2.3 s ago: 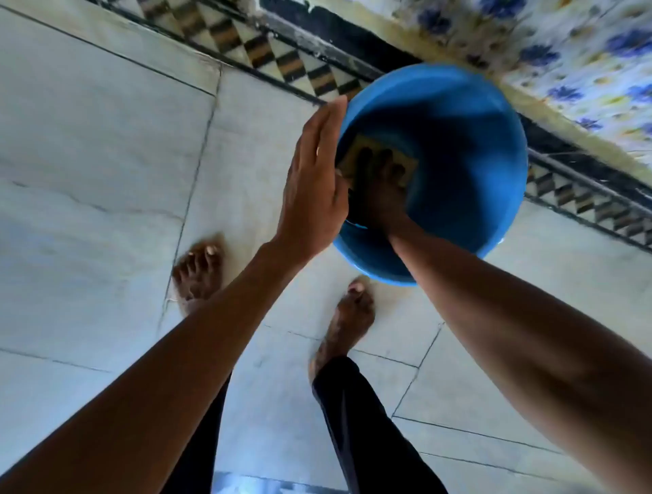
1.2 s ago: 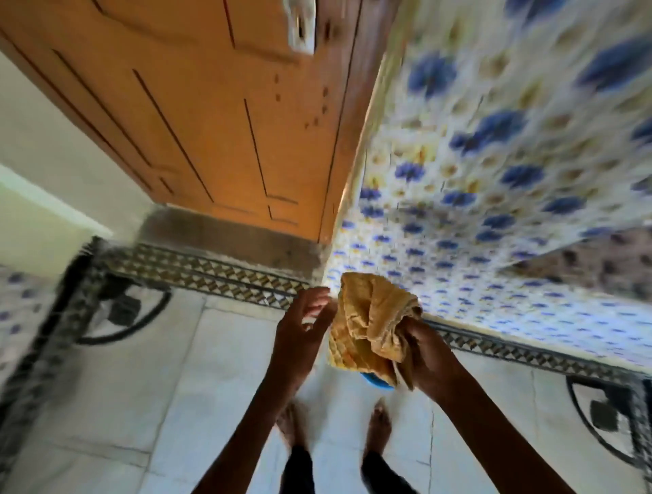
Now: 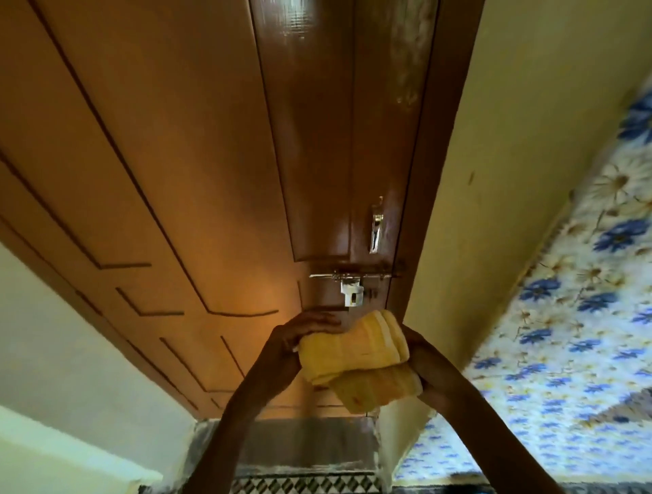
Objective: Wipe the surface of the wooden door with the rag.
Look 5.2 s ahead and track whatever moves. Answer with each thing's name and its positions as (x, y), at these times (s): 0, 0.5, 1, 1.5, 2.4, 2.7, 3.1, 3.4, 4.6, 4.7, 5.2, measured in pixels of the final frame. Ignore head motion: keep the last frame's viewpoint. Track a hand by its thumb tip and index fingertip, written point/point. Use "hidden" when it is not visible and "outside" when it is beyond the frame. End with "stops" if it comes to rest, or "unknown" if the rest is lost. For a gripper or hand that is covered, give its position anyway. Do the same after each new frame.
yellow rag: (359, 360) (338, 342) (396, 292) (379, 225) (387, 211) (382, 207) (372, 207) (383, 211) (378, 238) (376, 256) (383, 238)
left hand: (314, 339)/(334, 325) (309, 305)/(327, 295) (337, 253)/(339, 245) (332, 215)/(330, 175) (337, 213)/(332, 176) stops
right hand: (371, 333)/(367, 338) (390, 295)/(355, 303) (411, 285)/(409, 275) (368, 257)/(369, 225) (393, 227)/(390, 210) (387, 221)/(386, 208) (370, 220)/(369, 207) (385, 229)/(388, 211) (366, 254)/(369, 234) (364, 273)/(368, 248) (374, 248)/(381, 233)

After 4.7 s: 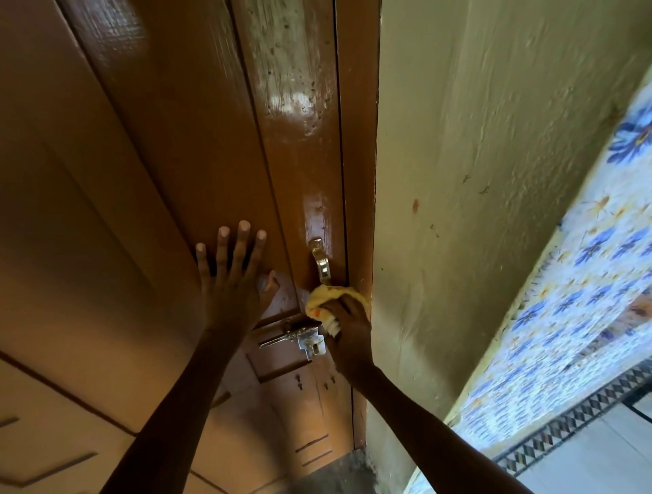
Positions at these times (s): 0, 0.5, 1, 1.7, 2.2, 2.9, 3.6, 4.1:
yellow rag: (331, 304) (335, 284) (355, 299) (349, 290) (338, 298) (337, 274) (336, 276) (335, 293)
right hand: (323, 326)/(321, 297) (328, 297)/(331, 279) (347, 290)/(350, 278) (346, 279)/(338, 258) (334, 287)/(338, 273) (339, 259)/(338, 248) (340, 267)/(334, 257) (344, 283)/(340, 273)

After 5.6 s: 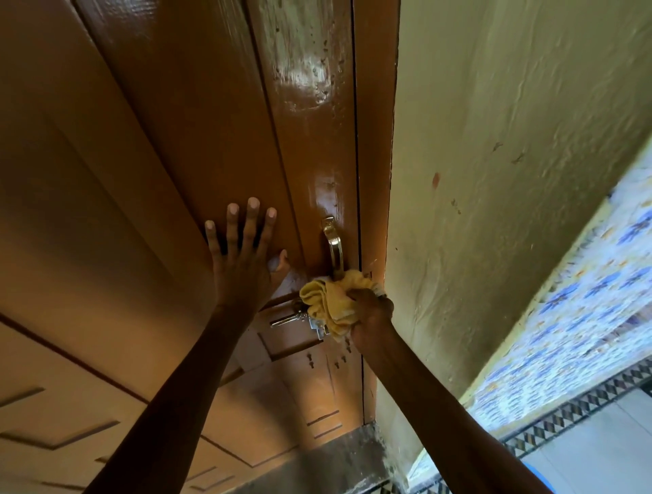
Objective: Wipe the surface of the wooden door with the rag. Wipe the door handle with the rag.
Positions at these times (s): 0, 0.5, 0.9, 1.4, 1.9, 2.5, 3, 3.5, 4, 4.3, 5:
yellow rag: hidden hidden hidden (343, 243) (339, 236) (343, 249) (379, 347) (320, 312) (347, 298) (325, 311) (347, 300)
left hand: (284, 247)/(266, 207) (285, 246)/(266, 207) (285, 247)/(267, 207) (284, 246)/(267, 207) (282, 247)/(266, 208) (281, 247)/(265, 208) (288, 279)/(282, 244) (276, 306)/(282, 275) (272, 304)/(280, 275) (276, 299)/(281, 266) (280, 260)/(278, 227)

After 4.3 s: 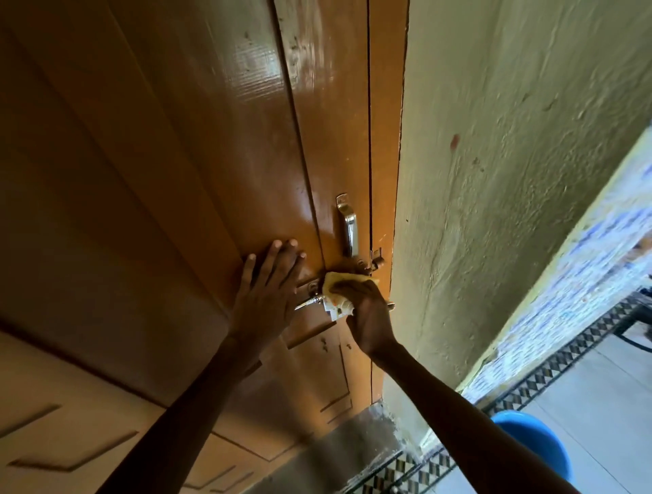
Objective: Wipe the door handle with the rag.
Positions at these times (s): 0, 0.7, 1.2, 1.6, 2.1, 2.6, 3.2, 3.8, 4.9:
yellow rag: (343, 289) (362, 277) (339, 286) (339, 283) (310, 303) (280, 322) (313, 319) (291, 320) (330, 320)
left hand: (296, 282)/(298, 248) (296, 242)/(294, 208) (295, 242)/(293, 208) (297, 243)/(294, 208) (290, 242)/(294, 209) (285, 247)/(294, 213) (287, 256)/(293, 217) stops
right hand: (341, 303)/(335, 282) (366, 303)/(360, 272) (333, 304)/(334, 277) (334, 295)/(335, 272) (310, 321)/(295, 304) (283, 349)/(274, 314) (312, 316)/(323, 305) (287, 315)/(300, 297) (337, 310)/(347, 298)

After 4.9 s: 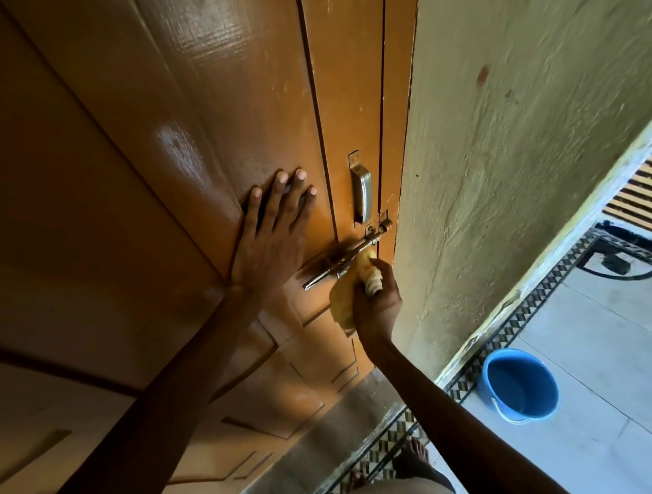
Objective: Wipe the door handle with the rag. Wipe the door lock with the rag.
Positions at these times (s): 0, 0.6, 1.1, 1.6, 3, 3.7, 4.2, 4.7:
yellow rag: (352, 288) (344, 286) (340, 291) (343, 290) (420, 302) (387, 280) (385, 298) (399, 320)
metal sliding bolt with hasp: (346, 261) (346, 261) (346, 261) (346, 261) (346, 261) (368, 275) stops
left hand: (306, 229)/(311, 184) (307, 222)/(312, 182) (304, 224)/(313, 186) (305, 222)/(311, 185) (350, 307)/(342, 297) (367, 299)/(363, 299) (367, 296)/(324, 303) (370, 292)/(339, 292)
right hand: (359, 277)/(366, 264) (351, 274)/(352, 270) (347, 282)/(345, 283) (357, 276)/(350, 283) (420, 294)/(417, 286) (377, 263)/(368, 265) (380, 274)/(368, 275) (400, 293)/(382, 294)

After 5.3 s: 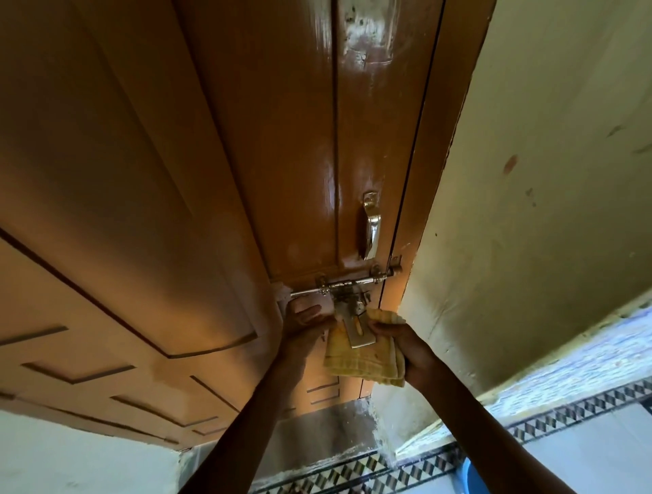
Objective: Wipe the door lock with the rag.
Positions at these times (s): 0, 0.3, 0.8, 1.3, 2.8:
yellow rag: (365, 352) (366, 355) (365, 340) (353, 324) (383, 296)
left hand: (336, 322)/(316, 301) (295, 294)/(298, 296) stops
right hand: (367, 326)/(356, 322) (370, 328)/(359, 327) (355, 322)/(351, 316) (353, 292)/(348, 294) (389, 283)/(392, 282)

